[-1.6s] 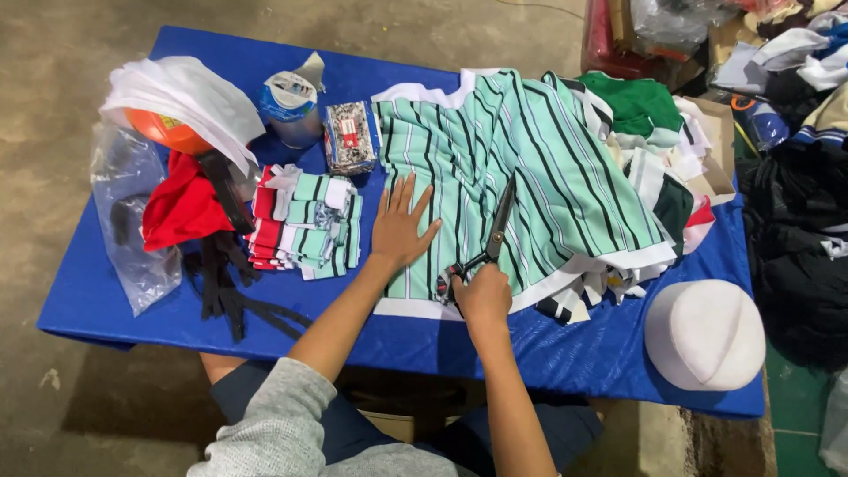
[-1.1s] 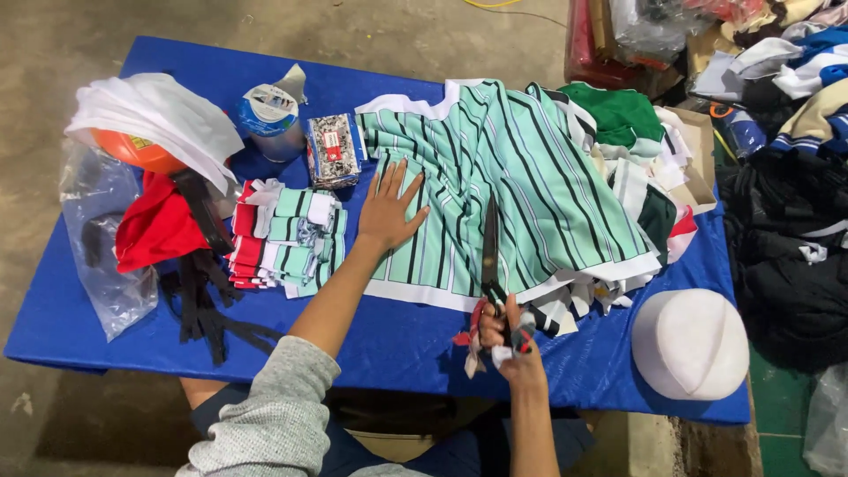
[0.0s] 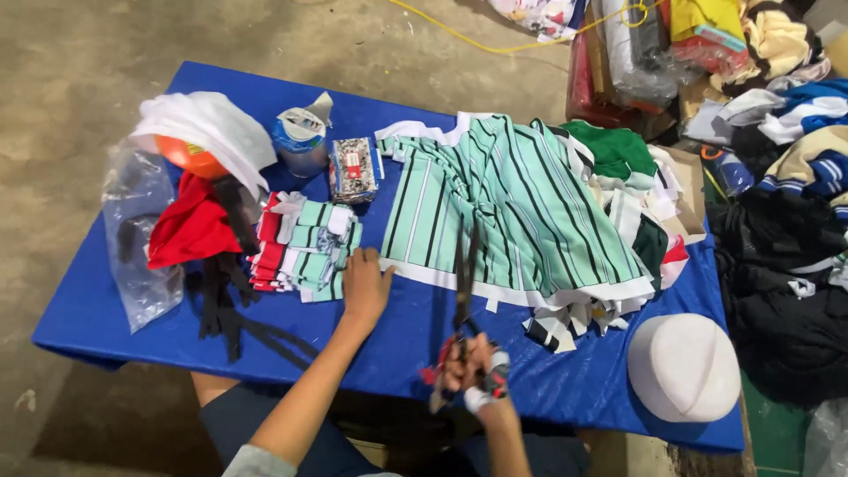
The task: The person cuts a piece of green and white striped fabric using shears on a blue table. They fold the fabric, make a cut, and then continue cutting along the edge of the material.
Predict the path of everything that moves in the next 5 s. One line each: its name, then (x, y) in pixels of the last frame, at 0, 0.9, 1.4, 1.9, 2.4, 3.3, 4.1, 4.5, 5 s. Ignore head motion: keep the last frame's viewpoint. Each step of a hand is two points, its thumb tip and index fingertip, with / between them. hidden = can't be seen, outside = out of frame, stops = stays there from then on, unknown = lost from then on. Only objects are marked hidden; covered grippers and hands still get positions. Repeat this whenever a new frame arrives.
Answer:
black shears with cloth-wrapped handles: (462, 315) (400, 360) (408, 348) (406, 346) (402, 347) (403, 342) (400, 338) stops
left hand: (391, 267)/(377, 260) (387, 275)/(384, 263) (397, 280)/(396, 276) (396, 284)/(393, 277) stops
right hand: (483, 332)/(461, 354) (404, 372)/(395, 410) (401, 369)/(400, 404) (398, 366)/(399, 405) (394, 365)/(392, 401) (396, 361)/(397, 400) (393, 357)/(396, 397) (394, 356)/(392, 391) (396, 353)/(391, 386)

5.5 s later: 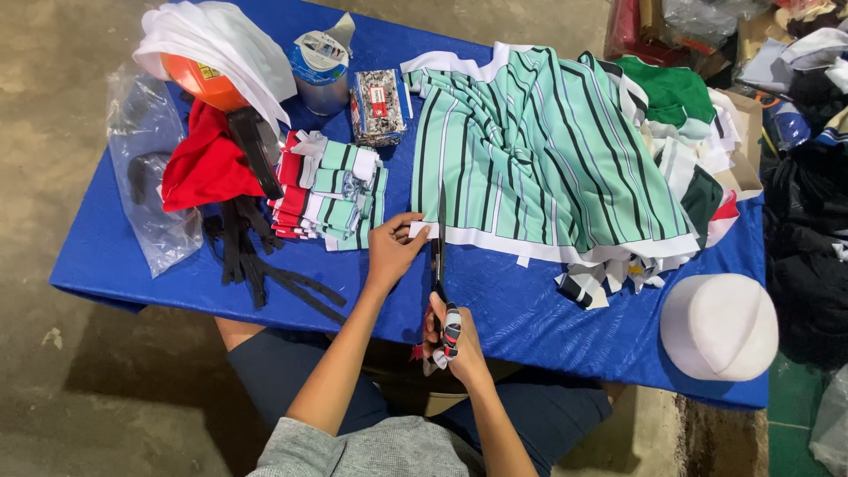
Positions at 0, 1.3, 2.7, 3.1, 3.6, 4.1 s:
left hand: (425, 230)/(422, 217) (425, 232)/(422, 219) (436, 205)/(420, 205) (431, 212)/(422, 191) (438, 220)/(434, 203) (436, 218)/(432, 196)

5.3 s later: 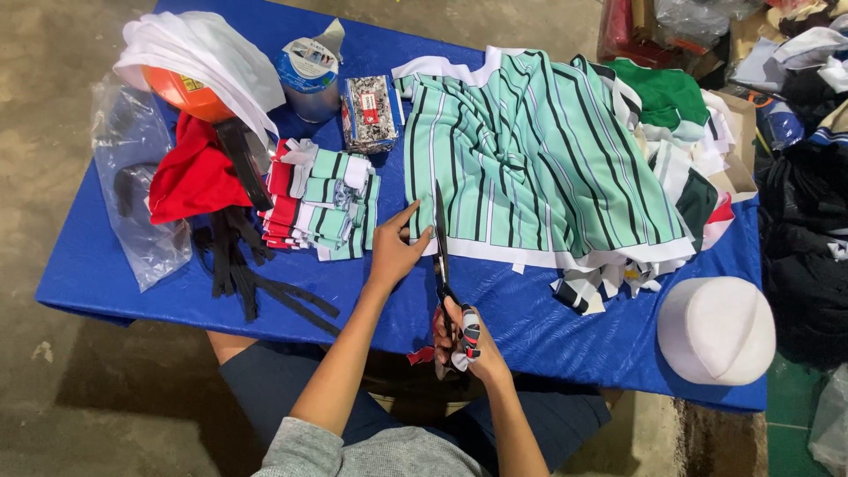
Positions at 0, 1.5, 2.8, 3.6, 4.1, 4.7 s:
right hand: (438, 321)/(423, 335) (440, 302)/(438, 332) (433, 299)/(432, 336) (434, 295)/(431, 333) (424, 309)/(417, 340) (428, 295)/(425, 332)

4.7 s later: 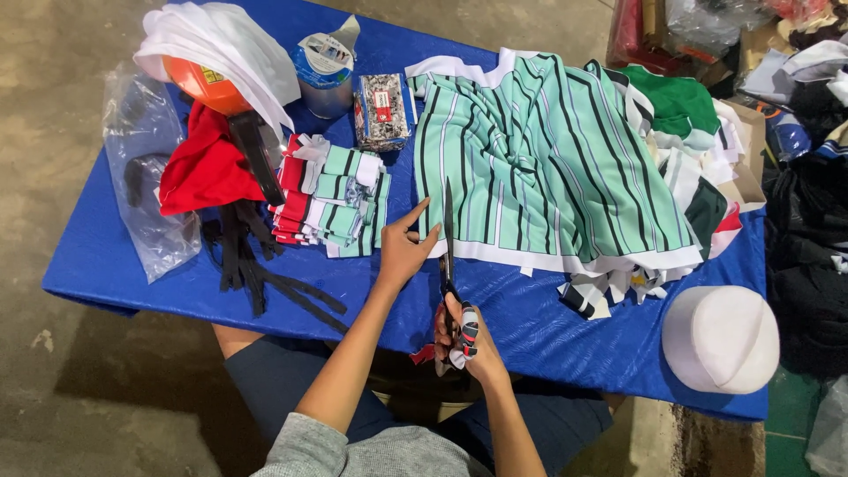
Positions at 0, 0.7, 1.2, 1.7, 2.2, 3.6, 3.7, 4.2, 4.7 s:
black shears with cloth-wrapped handles: (448, 274) (445, 270) (444, 266) (444, 260) (446, 259) (447, 248) (448, 249) (464, 263) (470, 264)
left hand: (434, 229)/(427, 200) (433, 229)/(428, 200) (433, 229)/(427, 199) (433, 229)/(428, 199) (433, 230)/(429, 200) (433, 231)/(429, 201) (434, 229)/(430, 200) (437, 239)/(434, 212) (447, 210)/(440, 211)
right hand: (438, 295)/(434, 332) (437, 289)/(435, 328) (435, 283)/(435, 323) (435, 276)/(429, 315) (431, 280)/(435, 319) (430, 272)/(425, 305) (440, 266)/(427, 300) (460, 283)/(451, 316) (457, 296)/(460, 324)

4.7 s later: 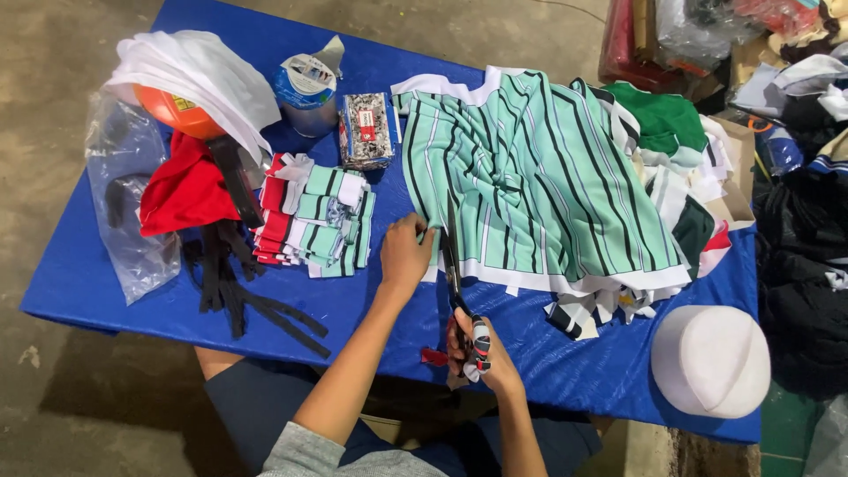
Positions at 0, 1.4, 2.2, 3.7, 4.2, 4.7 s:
left hand: (432, 230)/(424, 231) (435, 250)/(430, 219) (428, 251)/(426, 219) stops
right hand: (439, 319)/(443, 348) (427, 330)/(424, 331) (449, 310)/(435, 338) (434, 302)/(432, 341) stops

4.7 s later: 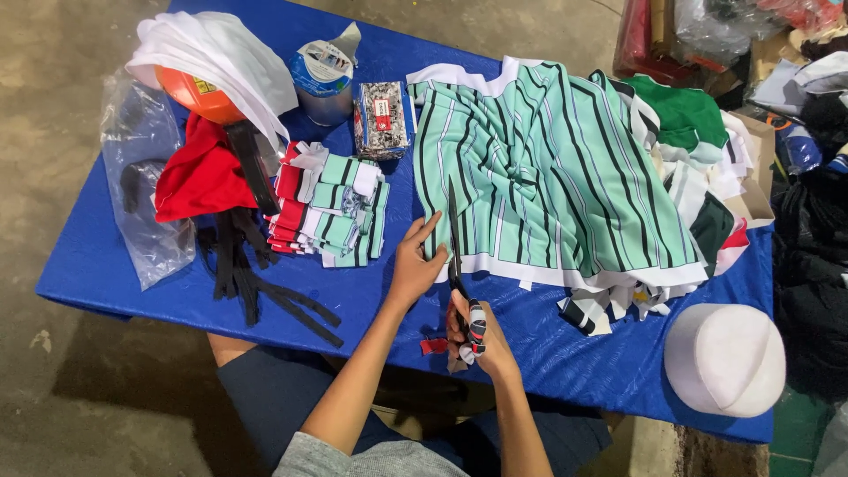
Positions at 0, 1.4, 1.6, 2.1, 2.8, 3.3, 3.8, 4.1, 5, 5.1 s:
left hand: (443, 248)/(441, 209) (444, 250)/(442, 208) (441, 249)/(439, 207) (430, 214)/(410, 215) (441, 219)/(443, 220) (436, 230)/(434, 216) (432, 230)/(430, 215) stops
right hand: (449, 291)/(447, 329) (446, 280)/(449, 317) (456, 273)/(453, 311) (462, 277)/(455, 311) (460, 277)/(463, 317) (467, 301)/(477, 342) (455, 297)/(457, 337) (451, 297)/(460, 341) (446, 300)/(458, 341) (444, 295)/(450, 335)

